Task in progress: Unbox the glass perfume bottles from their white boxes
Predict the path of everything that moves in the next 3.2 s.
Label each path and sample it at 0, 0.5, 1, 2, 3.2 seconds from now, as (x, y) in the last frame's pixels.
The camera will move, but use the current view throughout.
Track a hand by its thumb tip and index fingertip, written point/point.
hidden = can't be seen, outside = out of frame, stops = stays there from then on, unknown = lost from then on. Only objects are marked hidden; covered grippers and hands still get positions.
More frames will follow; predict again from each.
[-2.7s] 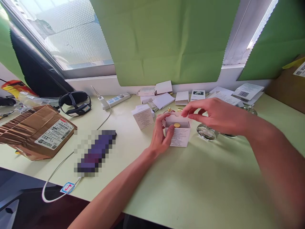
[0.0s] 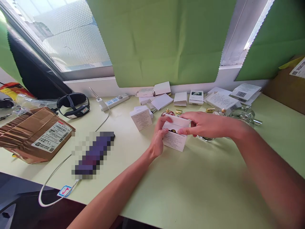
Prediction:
left hand: (167, 129)/(170, 124) (168, 129)/(162, 123) (168, 134)/(170, 123) stops
right hand: (178, 131)/(177, 127) (176, 125)/(170, 126) (178, 131)/(172, 127) (179, 132)/(172, 128) (177, 132)/(172, 123)

